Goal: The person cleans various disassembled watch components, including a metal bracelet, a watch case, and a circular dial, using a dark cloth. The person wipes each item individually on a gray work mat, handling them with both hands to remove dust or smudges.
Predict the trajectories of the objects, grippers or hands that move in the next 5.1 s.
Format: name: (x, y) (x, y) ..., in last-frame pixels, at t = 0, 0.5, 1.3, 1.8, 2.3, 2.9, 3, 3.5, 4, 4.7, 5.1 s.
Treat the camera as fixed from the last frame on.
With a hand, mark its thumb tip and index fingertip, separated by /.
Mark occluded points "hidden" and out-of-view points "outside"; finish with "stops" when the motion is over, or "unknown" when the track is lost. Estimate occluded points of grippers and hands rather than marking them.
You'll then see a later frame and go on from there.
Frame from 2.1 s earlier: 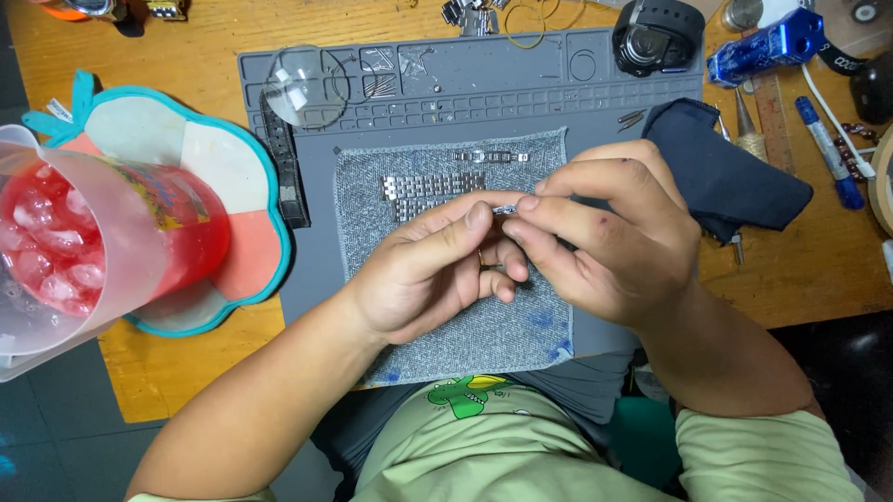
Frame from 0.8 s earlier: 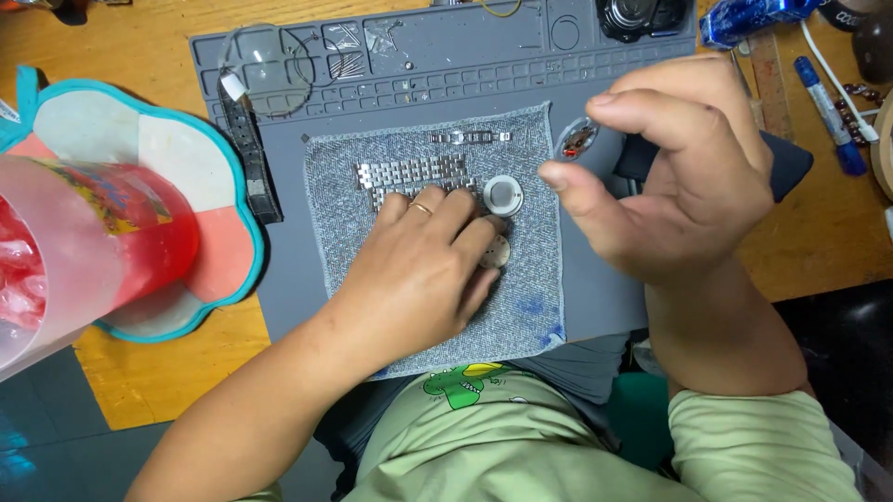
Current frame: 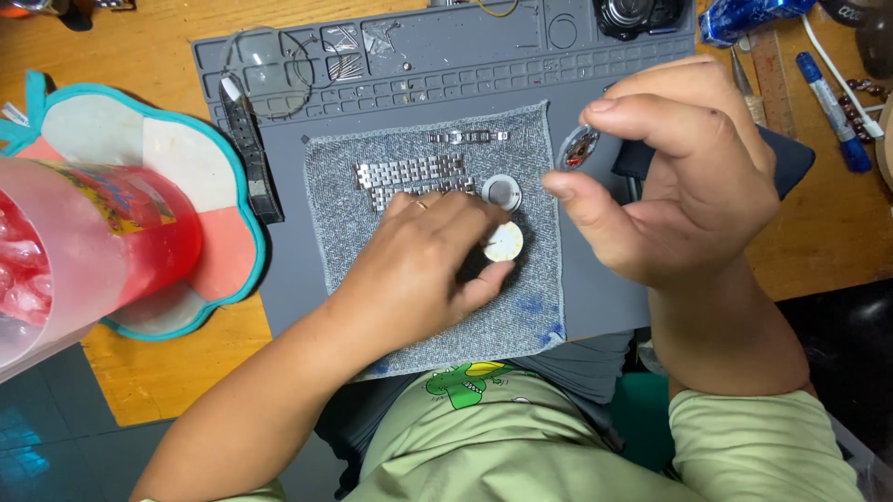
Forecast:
small round watch movement: (578, 148) (520, 207) (512, 221) (574, 185) (535, 207) (507, 225) (504, 226) (501, 224) (502, 219) stops
round white watch dial: (502, 241) (473, 204) (467, 207) (461, 205) (473, 215) (491, 220) (492, 221) (494, 220) (496, 215) stops
left hand: (505, 261)/(505, 218) (481, 238)/(465, 176) (478, 242)/(410, 134) (460, 254)/(432, 182) (447, 244)/(472, 177) (461, 240)/(497, 177) (460, 243)/(498, 181) (462, 240)/(497, 183) (470, 238)/(496, 178) (473, 241)/(483, 178) (477, 237)/(482, 178)
right hand: (553, 173)/(602, 115) (524, 229)/(522, 175) (516, 245)/(514, 190) (597, 209)/(548, 164) (518, 233)/(549, 174) (484, 257)/(519, 196) (482, 258)/(518, 198) (482, 258)/(514, 195) (478, 251)/(515, 189) stops

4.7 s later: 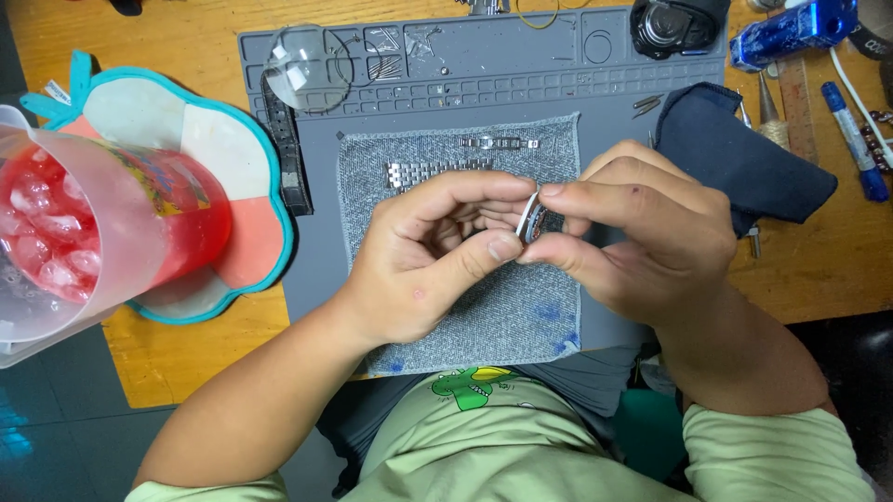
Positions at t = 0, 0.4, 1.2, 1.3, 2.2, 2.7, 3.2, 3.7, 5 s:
small round watch movement: (534, 223) (535, 220) (524, 209) (523, 206) (506, 194) (514, 200) (514, 201) (516, 200) (517, 186)
round white watch dial: (529, 219) (530, 216) (519, 208) (518, 205) (509, 193) (514, 203) (514, 202) (516, 201) (517, 181)
left hand: (510, 245)/(523, 185) (514, 241)/(522, 185) (514, 231)/(529, 178) (512, 226)/(528, 176) (489, 204)/(510, 155) (499, 208)/(522, 164) (498, 210)/(521, 163) (498, 216)/(523, 160) (495, 206)/(501, 164)
right hand: (514, 248)/(551, 196) (513, 250)/(552, 199) (512, 218)/(544, 192) (510, 218)/(542, 192) (509, 220)/(542, 174) (544, 202)/(536, 172) (532, 203)/(527, 178) (538, 197)/(531, 180) (535, 197)/(537, 168)

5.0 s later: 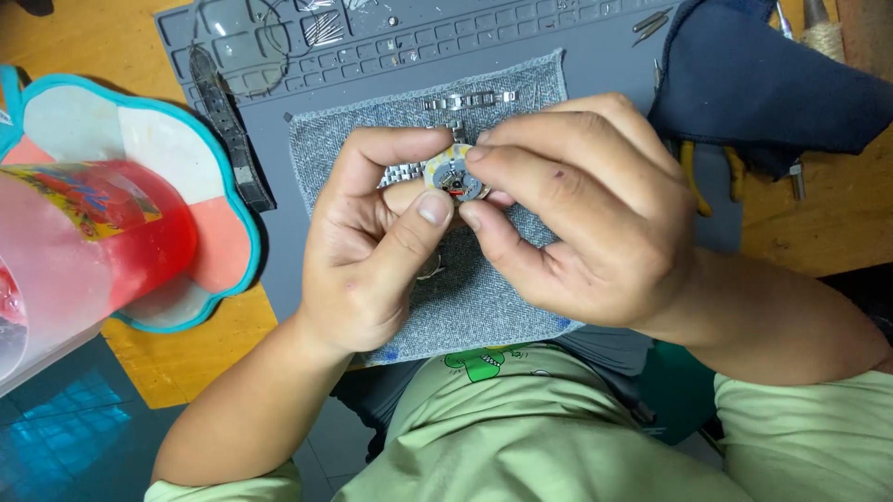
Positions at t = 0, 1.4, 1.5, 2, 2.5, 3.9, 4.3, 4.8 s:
small round watch movement: (455, 179) (457, 187) (466, 194) (471, 193) hidden (487, 200) (474, 186) (467, 167)
round white watch dial: (455, 173) (457, 183) (465, 188) (469, 191) (471, 207) (484, 197) (472, 183) (464, 167)
left hand: (436, 204)/(441, 149) (438, 208)/(438, 152) (444, 214)/(444, 159) (439, 218)/(446, 160) (391, 241)/(434, 171) (449, 229)/(446, 222) (442, 220)/(434, 222) (417, 211)/(404, 242)
right hand: (470, 196)/(472, 156) (474, 207)/(471, 172) (473, 197)/(481, 182) (479, 205)/(482, 178) (480, 207)/(477, 230) (484, 210)/(498, 193) (476, 208)/(483, 185) (446, 198)/(435, 157)

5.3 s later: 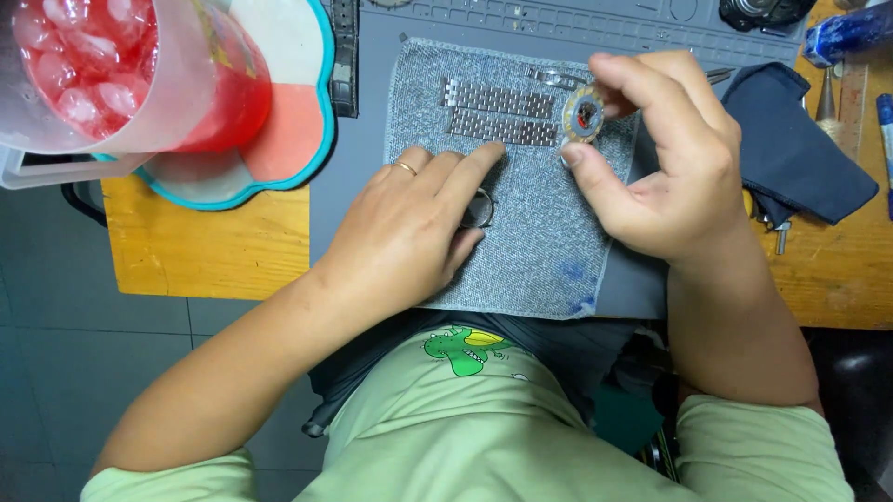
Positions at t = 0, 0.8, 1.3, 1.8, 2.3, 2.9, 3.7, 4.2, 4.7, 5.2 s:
small round watch movement: (586, 114) (629, 92) (607, 119) (560, 160) (524, 192) stops
round white watch dial: (583, 114) (625, 91) (604, 120) (520, 197) stops
silver metal watch case: (473, 208) (561, 87) (533, 48) (528, 25) (554, 54) (568, 83) (571, 108) (562, 154) (549, 66) (520, 52)
dark navy cloth: (793, 144) (793, 144) (793, 144) (793, 144) (793, 144) (807, 133) (608, 29) (599, 70) (890, 166) (855, 93)
left hand: (477, 238)/(498, 150) (531, 48)/(589, 66) (501, 9)/(588, 51) outside/(544, 25) (509, 24)/(580, 54) (542, 65)/(574, 69) (548, 121)/(544, 129) (549, 149)/(548, 167) (508, 53)/(543, 66) (481, 21)/(537, 31)
right hand: (572, 136)/(599, 66) (630, 125)/(724, 25) (613, 127)/(657, 93) (560, 187)/(554, 186) (694, 164)/(743, 134) (726, 142)/(728, 125) (579, 212)/(586, 133) (606, 241)/(567, 182) outside (503, 206)/(524, 151)

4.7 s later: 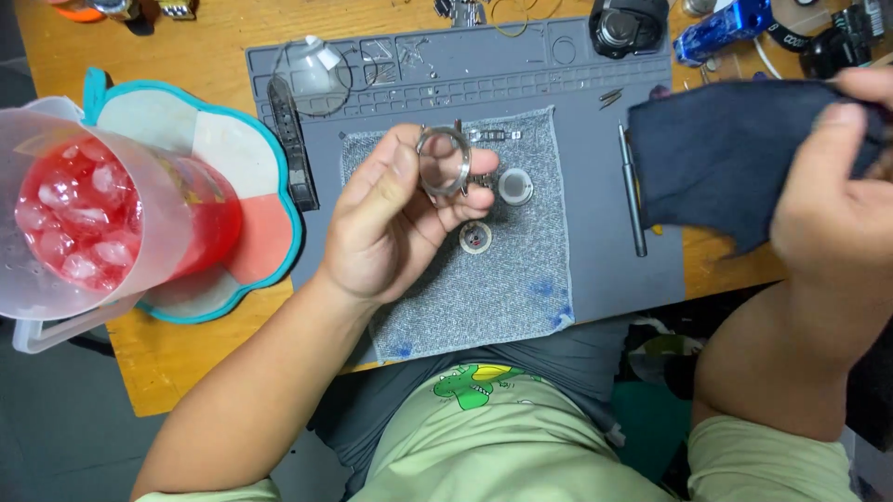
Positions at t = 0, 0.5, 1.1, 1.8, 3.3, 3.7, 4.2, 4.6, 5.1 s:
small round watch movement: (476, 237) (474, 238) hidden hidden (518, 166) (499, 168) (498, 177) (496, 181) (491, 177)
round white watch dial: (476, 237) (473, 238) (589, 191) (537, 177) (515, 166) (497, 168) (496, 177) stops
silver metal watch case: (442, 160) (424, 152) (432, 163) (466, 173) (473, 150) (489, 155) (495, 163) (497, 164) (489, 159)
dark navy cloth: (739, 156) (676, 96) stops
left hand: (411, 156)/(443, 155) (388, 135)/(434, 127) (401, 137)/(463, 123) (439, 158)/(492, 140) (444, 159)/(466, 123) (459, 169)/(473, 121) (470, 180)/(488, 133) (465, 176)/(491, 138) (453, 167)/(483, 131)
right hand: (805, 114)/(793, 84) (458, 257)/(460, 209) (609, 183)/(581, 129) (553, 174)/(575, 91) (511, 182)/(604, 82) (486, 182)/(543, 121) (489, 180)/(536, 123) (483, 186)/(528, 130) (502, 175)/(498, 159)

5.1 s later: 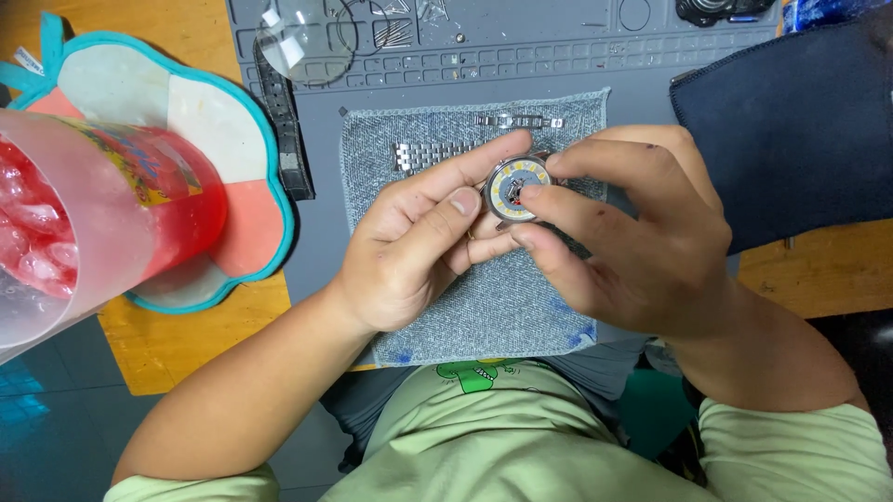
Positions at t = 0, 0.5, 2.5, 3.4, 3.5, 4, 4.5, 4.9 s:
small round watch movement: (519, 191) (506, 191) (500, 246) (492, 220) (492, 213) (486, 192) (486, 200) (480, 199)
round white watch dial: (519, 191) (506, 190) (500, 245) (494, 218) (494, 213) (488, 192) (487, 200) (482, 199)
silver metal watch case: (519, 191) (506, 190) (500, 246) (494, 220) (494, 214) (488, 192) (487, 200) (482, 199)
thin watch winding stem: hidden hidden hidden hidden hidden (573, 154) (536, 184) (527, 192)
left hand: (471, 198)/(515, 141) (497, 206)/(517, 141) (507, 243)/(531, 220) (495, 217)/(524, 186) (492, 218)/(522, 176) (483, 204)/(491, 154) (480, 210)/(493, 149) (474, 205)/(489, 144)
right hand: (533, 228)/(530, 196) (549, 203)/(528, 188) unknown

